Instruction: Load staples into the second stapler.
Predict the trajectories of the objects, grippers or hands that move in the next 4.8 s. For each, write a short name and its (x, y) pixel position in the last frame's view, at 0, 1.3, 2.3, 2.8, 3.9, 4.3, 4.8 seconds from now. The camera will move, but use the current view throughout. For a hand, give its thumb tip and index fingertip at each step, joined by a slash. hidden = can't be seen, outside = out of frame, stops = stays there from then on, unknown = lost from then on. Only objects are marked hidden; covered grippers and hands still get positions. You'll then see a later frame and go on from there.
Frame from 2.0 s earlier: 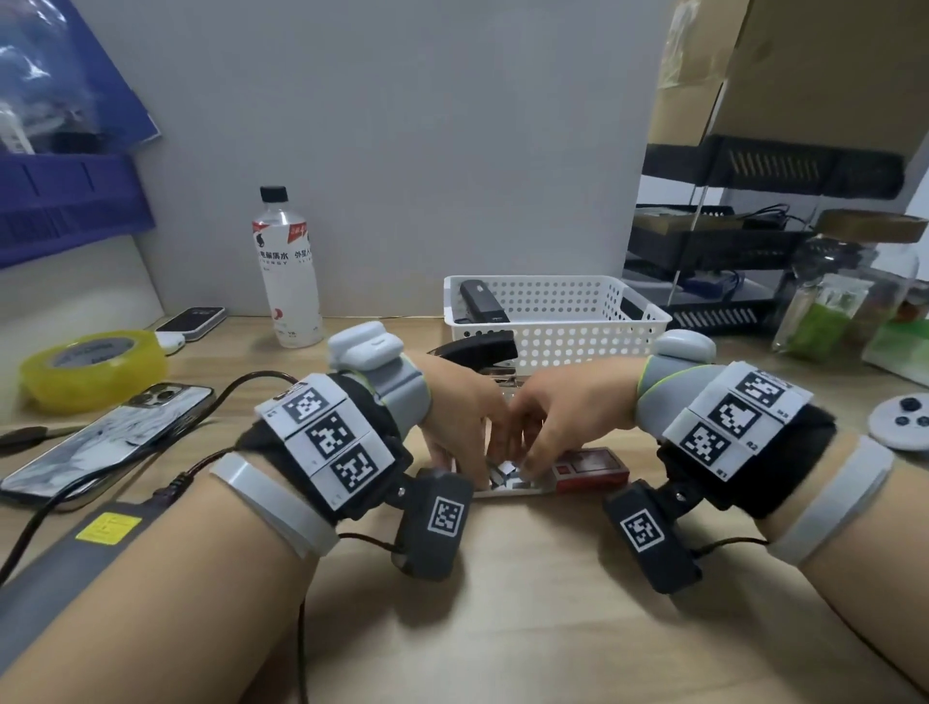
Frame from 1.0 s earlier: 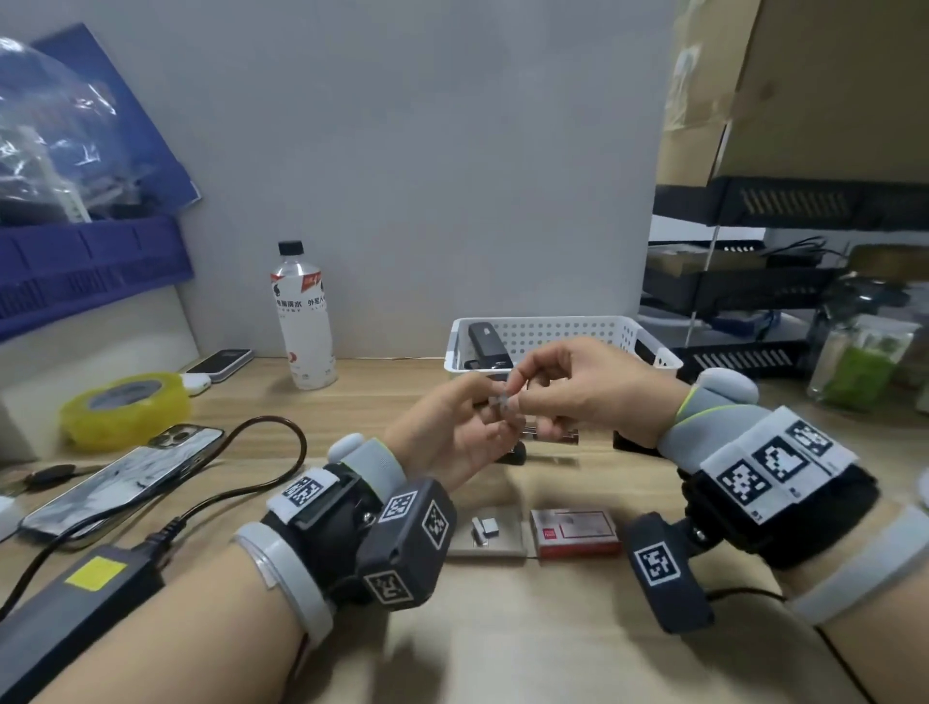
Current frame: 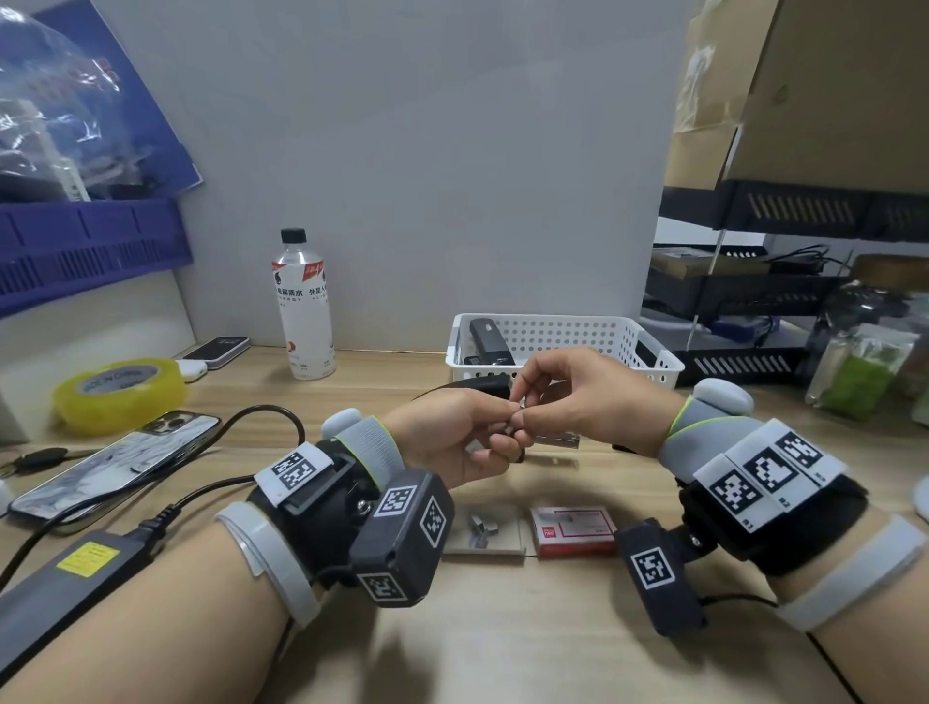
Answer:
bunch of silver staple strips: (514, 415) (503, 435) (511, 426) (513, 417) (516, 432) (515, 431) (512, 417)
left hand: (522, 416)/(531, 422) (515, 422)/(531, 434) (519, 402)/(533, 438) (521, 380)/(537, 406) (521, 414)/(530, 441) (522, 407)/(532, 439) (530, 383)/(545, 425)
right hand: (516, 418)/(514, 404) (558, 424)/(562, 422) (562, 409)/(556, 415) (514, 418)/(524, 413) (549, 434)/(558, 432) (550, 437)/(559, 433) (519, 411)/(516, 398)

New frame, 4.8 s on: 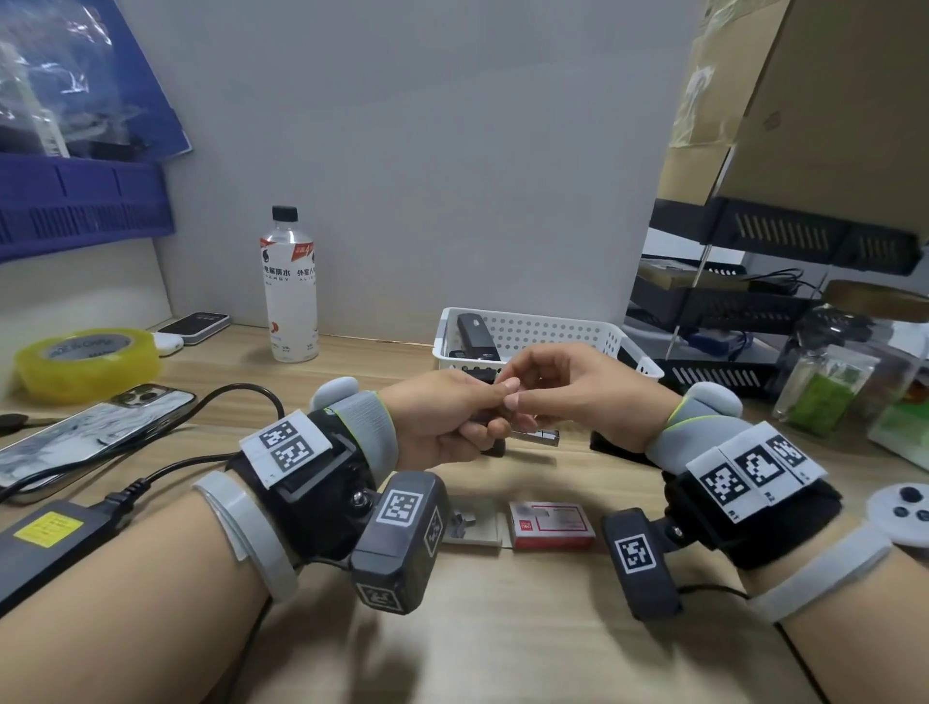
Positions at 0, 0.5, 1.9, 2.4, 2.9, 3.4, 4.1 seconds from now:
bunch of silver staple strips: (496, 411) (494, 396) hidden (505, 352) (497, 363) (500, 410) (501, 416)
left hand: (517, 378)/(528, 421) (491, 359)/(503, 388) (476, 286)/(512, 337) (496, 342)/(510, 351) (469, 367)/(489, 355) (486, 374)/(494, 376) (470, 464)/(501, 478)
right hand: (505, 405)/(502, 393) (514, 409)/(521, 400) (479, 392)/(484, 388) (506, 339)/(506, 336) (516, 385)/(511, 375) (511, 425)/(504, 410) (514, 421)/(503, 406)

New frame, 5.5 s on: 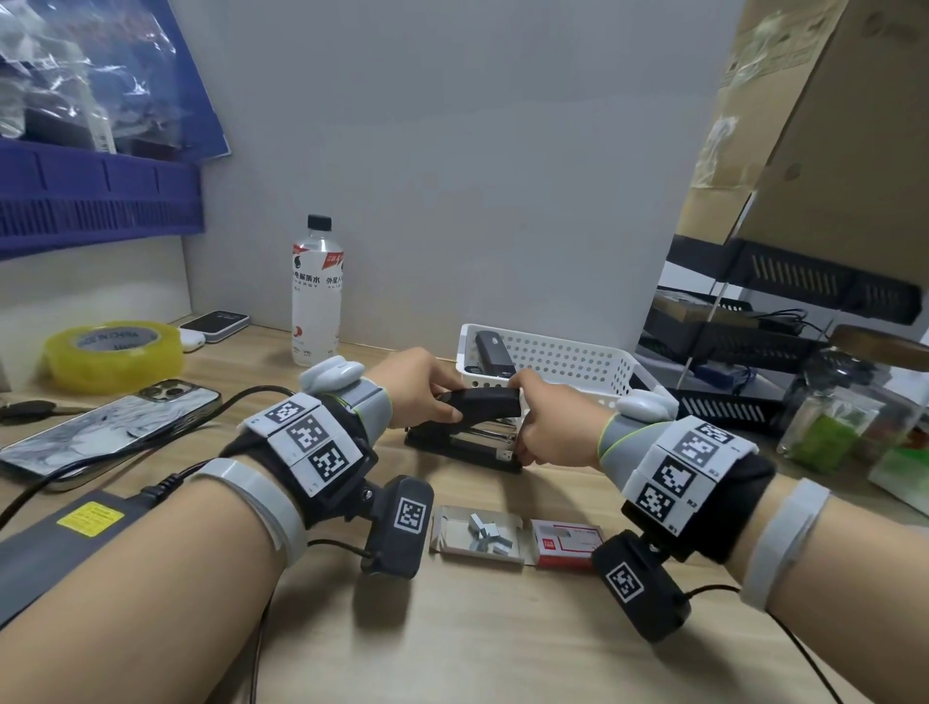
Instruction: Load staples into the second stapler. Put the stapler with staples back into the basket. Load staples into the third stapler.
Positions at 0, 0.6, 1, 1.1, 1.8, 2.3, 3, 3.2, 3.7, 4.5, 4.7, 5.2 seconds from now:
large black stapler: (472, 427) (468, 429) (541, 319) (536, 337) (534, 365) stops
slim black stapler: (635, 463) (635, 463) (635, 463) (635, 463) (635, 463) (583, 468) (503, 451) (492, 454) (471, 451) (517, 459) stops
bunch of silver staple strips: (486, 536) (486, 536) (486, 536) (486, 536) (486, 536) (486, 536) (486, 536) (486, 536) (486, 536) (489, 526) (490, 524) (513, 431)
left hand: (457, 413)/(473, 393) (465, 377)/(461, 374) (464, 357)/(450, 377) (470, 364)/(457, 385) (501, 429)/(494, 453) (527, 447)/(524, 430) (504, 422)/(510, 402) (448, 414)/(452, 396) (432, 442)/(427, 422) (491, 543)/(479, 519) (490, 539)/(480, 515) (504, 436)/(520, 438)
right hand: (530, 438)/(516, 405) (472, 407)/(480, 403) (548, 295)/(579, 297) (541, 319)/(563, 316) (571, 356)/(595, 375) (583, 461)/(574, 443) (539, 497)/(555, 474) (539, 497)/(555, 468) (537, 490)/(543, 463) (488, 542)/(494, 520) (498, 533)/(498, 517) (526, 425)/(523, 418)

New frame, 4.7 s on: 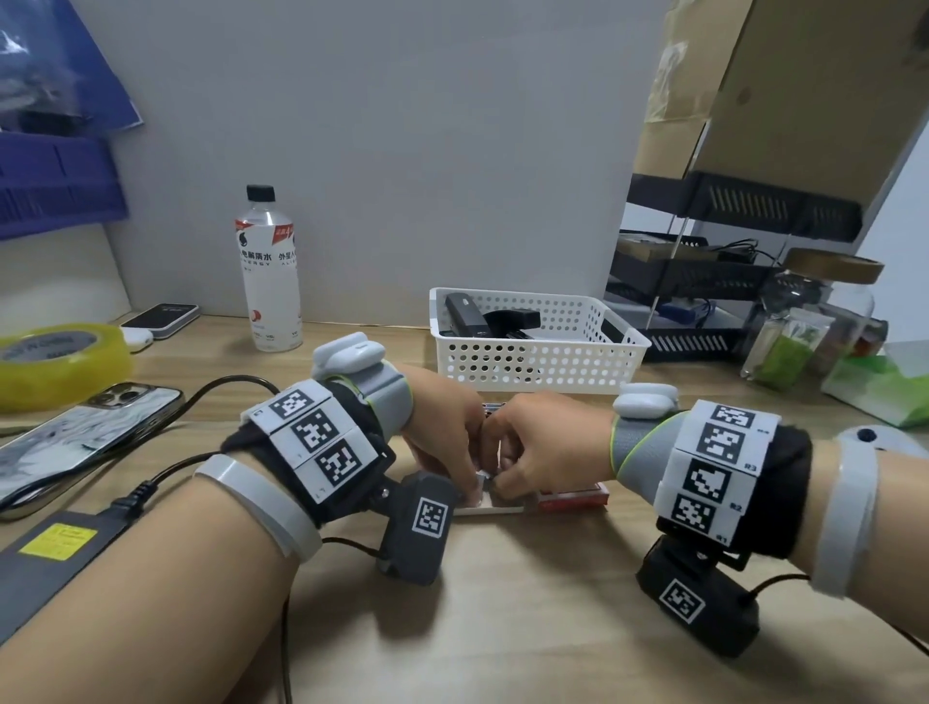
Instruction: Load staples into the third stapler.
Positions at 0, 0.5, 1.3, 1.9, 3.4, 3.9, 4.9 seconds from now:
bunch of silver staple strips: (486, 482) (498, 388) (486, 372) (488, 367) hidden (507, 376) (501, 404)
left hand: (488, 496)/(475, 475) (489, 395)/(505, 395) (506, 337)/(499, 371) (512, 349)/(508, 362) (524, 449)/(509, 444) (513, 376)/(503, 378) (480, 397)/(484, 404)
right hand: (495, 489)/(493, 474) (511, 380)/(507, 373) (504, 356)/(505, 346) (512, 364)/(512, 354) (544, 415)/(526, 401) (518, 383)/(512, 373) (526, 415)/(521, 404)

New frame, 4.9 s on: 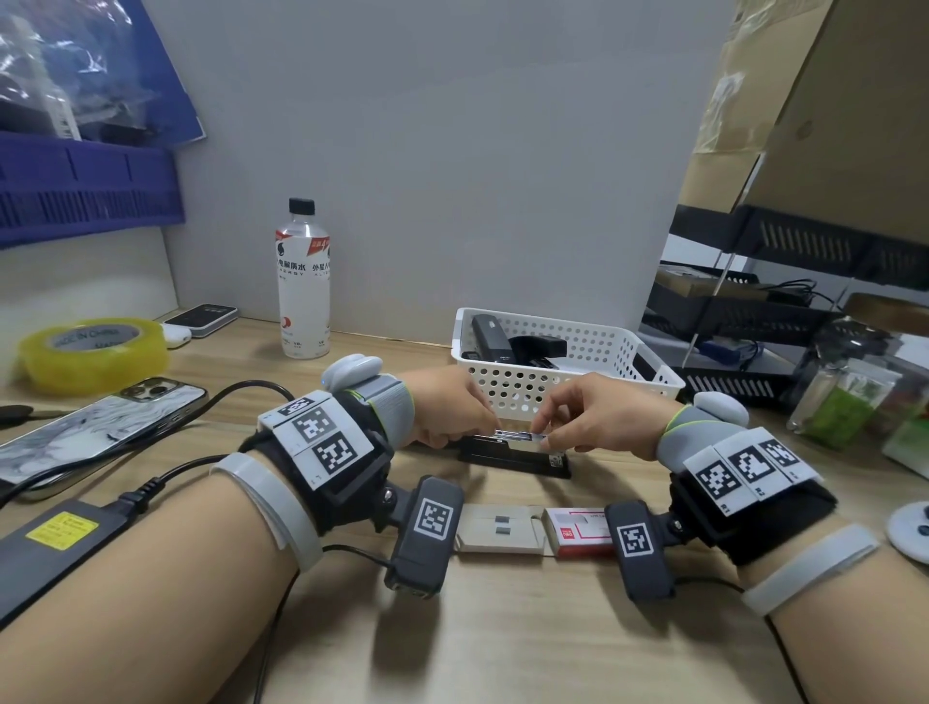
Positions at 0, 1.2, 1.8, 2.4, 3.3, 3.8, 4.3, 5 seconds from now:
bunch of silver staple strips: (515, 434) (513, 407) (511, 397) (498, 401) (531, 426) (526, 436) stops
left hand: (494, 425)/(498, 433) (505, 410)/(535, 408) (507, 391)/(535, 403) (516, 395)/(527, 410) (498, 403)/(503, 405) (502, 407)/(502, 407) (499, 424)/(502, 421) (515, 432)/(512, 423)
right hand: (541, 449)/(537, 437) (518, 417)/(518, 404) (520, 385)/(521, 393) (523, 402)/(518, 390) (538, 434)/(539, 426) (534, 447)/(538, 436) (529, 387)/(527, 417) (530, 386)/(536, 416)

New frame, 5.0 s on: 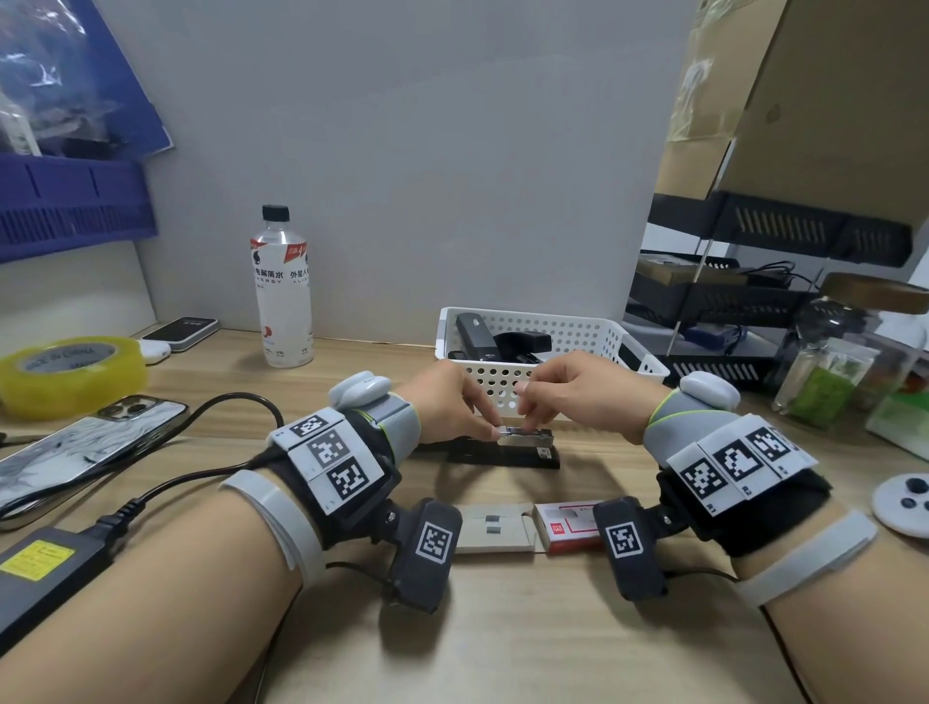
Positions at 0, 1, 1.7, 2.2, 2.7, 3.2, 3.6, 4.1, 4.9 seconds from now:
slim black stapler: (493, 449) (493, 449) (493, 449) (493, 449) (493, 449) (474, 442) (489, 439) (479, 440) (471, 431)
bunch of silver staple strips: (507, 430) hidden (493, 389) (501, 431) (501, 432) hidden hidden hidden hidden
left hand: (502, 429)/(499, 420) (446, 408)/(484, 406) (490, 399)/(492, 391) (492, 431)/(492, 423) (494, 435)/(493, 421) (406, 441)/(414, 426) (471, 392)/(463, 361) (500, 431)/(505, 408) (449, 444)/(465, 415)
right hand: (515, 383)/(522, 413) (510, 390)/(503, 418) (505, 392)/(503, 398) (528, 417)/(511, 427) (525, 422)/(508, 432) (541, 436)/(492, 442) (544, 422)/(511, 434) (519, 415)/(523, 424) (493, 427)/(506, 430)

